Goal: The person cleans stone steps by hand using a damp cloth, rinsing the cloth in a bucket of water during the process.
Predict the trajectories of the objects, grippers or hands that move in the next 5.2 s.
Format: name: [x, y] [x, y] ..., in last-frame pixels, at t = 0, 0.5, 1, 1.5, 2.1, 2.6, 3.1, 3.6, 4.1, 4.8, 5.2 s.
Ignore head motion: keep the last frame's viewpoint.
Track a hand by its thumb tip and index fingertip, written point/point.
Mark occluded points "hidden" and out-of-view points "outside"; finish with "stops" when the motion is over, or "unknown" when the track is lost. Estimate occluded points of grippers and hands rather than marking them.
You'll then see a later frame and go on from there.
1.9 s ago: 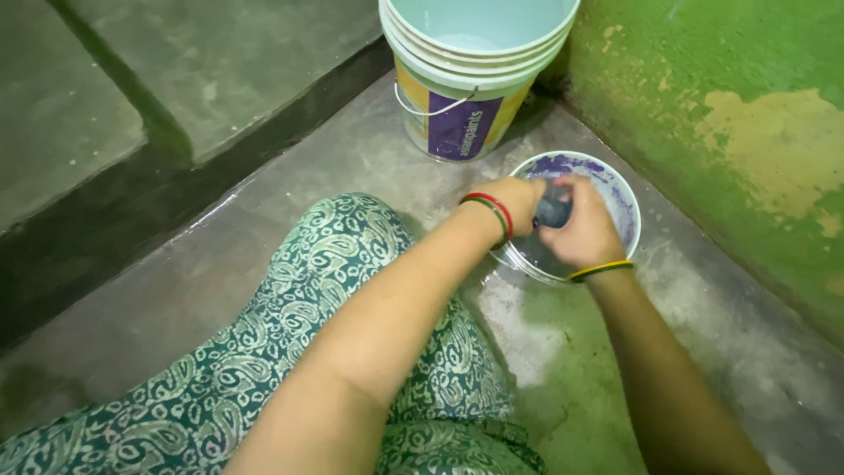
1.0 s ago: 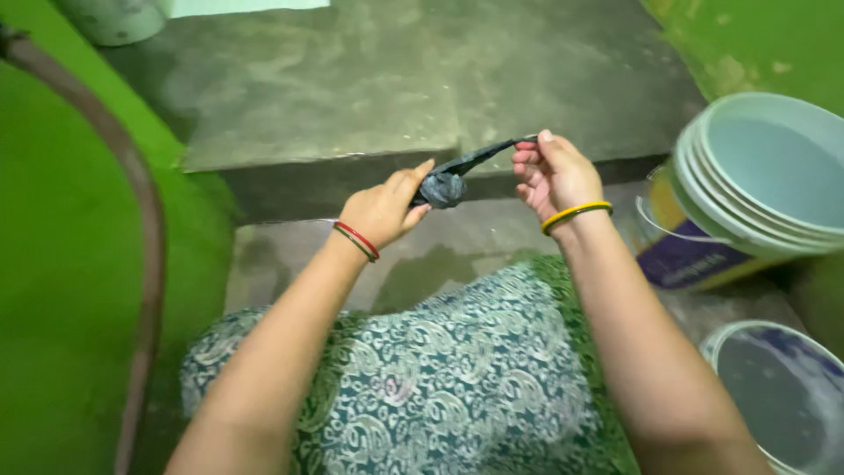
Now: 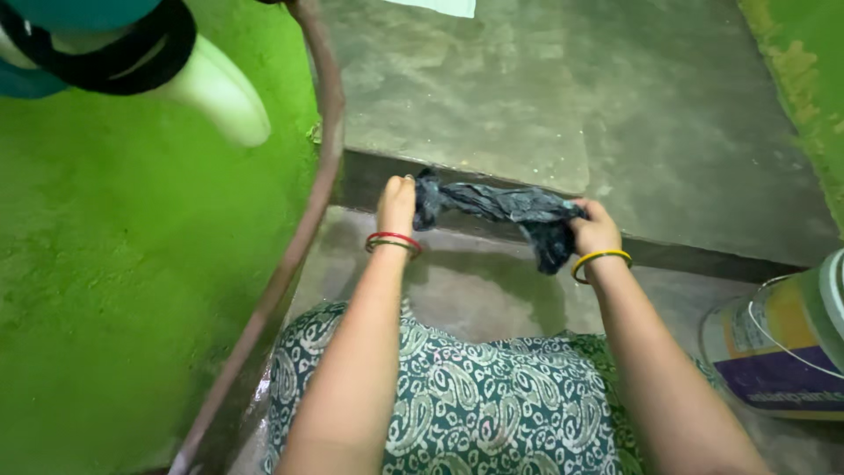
dark blue-grey cleaning cloth: [504, 207] [471, 228] [500, 233] [422, 232] [486, 268] [529, 121] [493, 103] [467, 120] [555, 156] [500, 131] [577, 163]
left hand: [408, 173]/[411, 187] [409, 174]/[414, 187] [488, 216]/[484, 204] [404, 180]/[400, 178] [456, 225]/[458, 200] [495, 117]/[474, 54] [444, 125]/[418, 89] [436, 132]/[413, 98] [441, 138]/[415, 100] [431, 141]/[409, 109] [446, 143]/[421, 112]
right hand: [567, 224]/[564, 206] [500, 213]/[499, 211] [511, 186]/[495, 189] [604, 199]/[605, 194] [536, 241]/[548, 230] [571, 99]/[585, 66] [453, 134]/[458, 105] [464, 120]/[451, 98] [563, 162]/[555, 141] [512, 119]/[502, 110] [569, 192]/[582, 151]

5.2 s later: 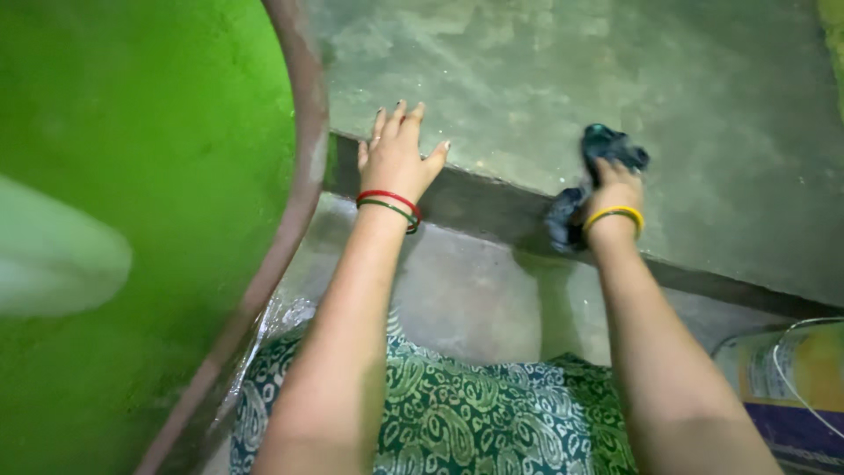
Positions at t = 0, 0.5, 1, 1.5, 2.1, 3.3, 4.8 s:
dark blue-grey cleaning cloth: [593, 174] [409, 119] [587, 160] [470, 130] [569, 197] [583, 222] [592, 238]
left hand: [446, 148]/[419, 104] [425, 134]/[399, 95] [442, 134]/[414, 98] [434, 147]/[410, 108] [494, 212]/[479, 168] [600, 192]/[586, 146] [587, 181]/[575, 145]
right hand: [579, 207]/[601, 162] [422, 131]/[406, 100] [600, 146]/[598, 133] [483, 155]/[455, 131] [574, 233]/[555, 204] [581, 193]/[590, 170] [595, 237]/[610, 216]

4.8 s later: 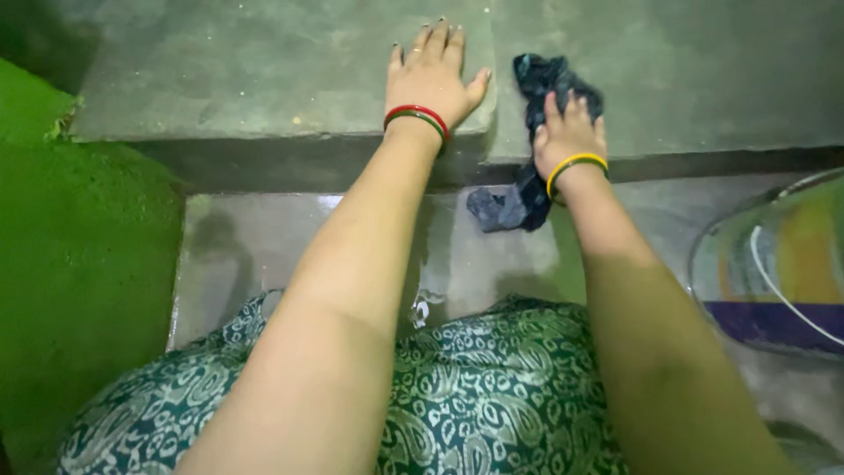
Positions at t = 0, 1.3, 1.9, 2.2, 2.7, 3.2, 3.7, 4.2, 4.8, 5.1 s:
dark blue-grey cleaning cloth: [539, 132] [565, 105] [552, 146] [633, 120] [532, 89] [542, 127] [653, 128] [553, 152] [665, 132] [610, 161]
left hand: [485, 75]/[456, 29] [491, 81]/[467, 42] [487, 75]/[463, 33] [493, 75]/[468, 34] [491, 75]/[468, 35] [492, 78]/[471, 42] stops
right hand: [540, 131]/[554, 94] [555, 62]/[582, 25] [553, 152]/[562, 111] [630, 94]/[663, 64] [511, 125]/[508, 94] [518, 103]/[519, 75] [669, 112]/[692, 85] [520, 140]/[524, 107] [672, 102]/[698, 75] [594, 160]/[619, 126]

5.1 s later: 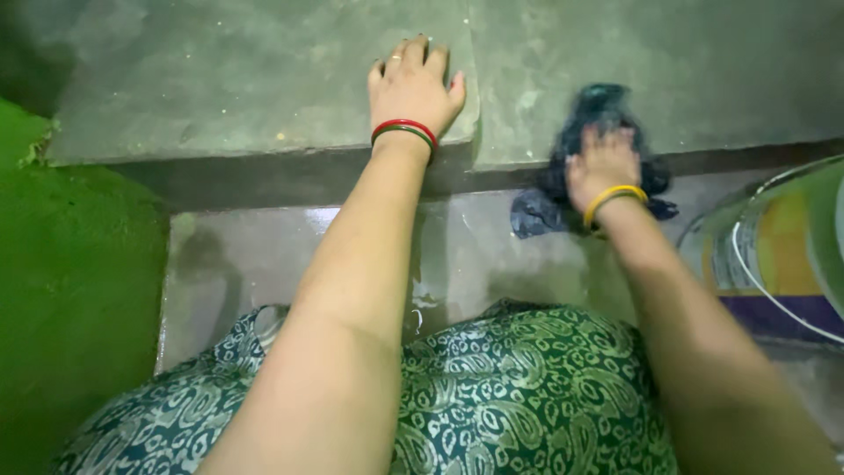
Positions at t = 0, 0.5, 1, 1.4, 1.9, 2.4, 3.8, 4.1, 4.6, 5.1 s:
dark blue-grey cleaning cloth: [587, 161] [596, 129] [547, 108] [522, 163] [509, 98] [511, 171] [518, 146] [574, 118] [542, 158] [591, 120]
left hand: [458, 77]/[441, 48] [456, 83]/[439, 50] [458, 79]/[441, 48] [455, 82]/[439, 49] [454, 81]/[439, 53] [450, 84]/[437, 53] [459, 83]/[443, 49] [458, 79]/[443, 47] [457, 81]/[463, 34] [472, 67]/[465, 21]
right hand: [571, 161]/[594, 126] [614, 97]/[629, 68] [484, 100]/[482, 68] [497, 157]/[490, 127] [480, 59]/[484, 27] [503, 175]/[495, 146] [503, 113]/[503, 82] [586, 74]/[601, 47] [526, 151]/[529, 117] [595, 71]/[611, 39]

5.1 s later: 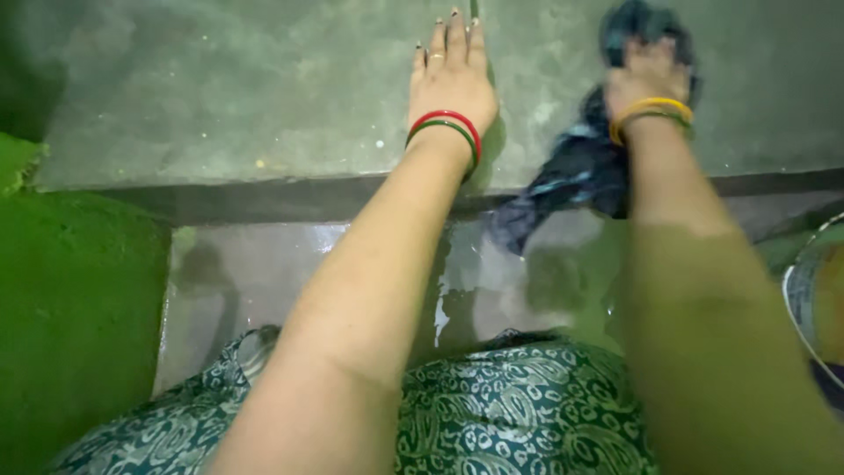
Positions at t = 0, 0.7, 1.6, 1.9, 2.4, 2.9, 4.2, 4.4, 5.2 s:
dark blue-grey cleaning cloth: [607, 129] [546, 165] [617, 176] [530, 160] [694, 154] [551, 172] [359, 63] [436, 42] [418, 44]
left hand: [474, 73]/[469, 18] [483, 82]/[488, 52] [483, 75]/[480, 66] [480, 76]/[484, 32] [478, 75]/[480, 26] [507, 90]/[493, 25] [298, 254]/[246, 164] [193, 194]/[121, 136] [160, 187]/[48, 126]
right hand: [616, 75]/[636, 38] [507, 150]/[498, 109] [612, 175]/[632, 133] [513, 144]/[504, 105] [744, 109]/[784, 84] [534, 173]/[549, 139] [364, 53]/outside [410, 78]/outside [432, 91]/[427, 32]

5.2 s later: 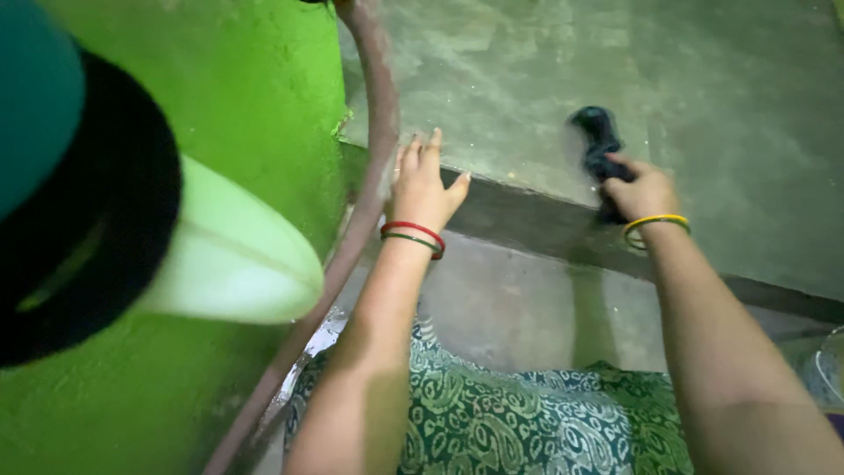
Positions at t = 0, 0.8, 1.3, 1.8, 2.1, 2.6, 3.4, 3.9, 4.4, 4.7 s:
dark blue-grey cleaning cloth: [604, 161] [577, 178] [416, 121] [653, 199] [629, 203] [618, 186] [630, 167] [777, 249] [761, 239] [654, 184]
left hand: [465, 178]/[434, 130] [466, 176]/[446, 128] [465, 181]/[449, 132] [504, 219]/[494, 174] [566, 246]/[571, 200] [693, 243]/[692, 196] [634, 168]/[633, 135] [626, 163]/[627, 132] [628, 166]/[629, 137] [633, 170]/[633, 143]
right hand: [606, 186]/[608, 158] [599, 195]/[582, 169] [429, 163]/[428, 133] [655, 227]/[656, 198] [642, 237]/[642, 203] [625, 250]/[627, 230] [637, 187]/[634, 176] [768, 257]/[759, 260] [759, 266]/[761, 251] [654, 217]/[645, 195]

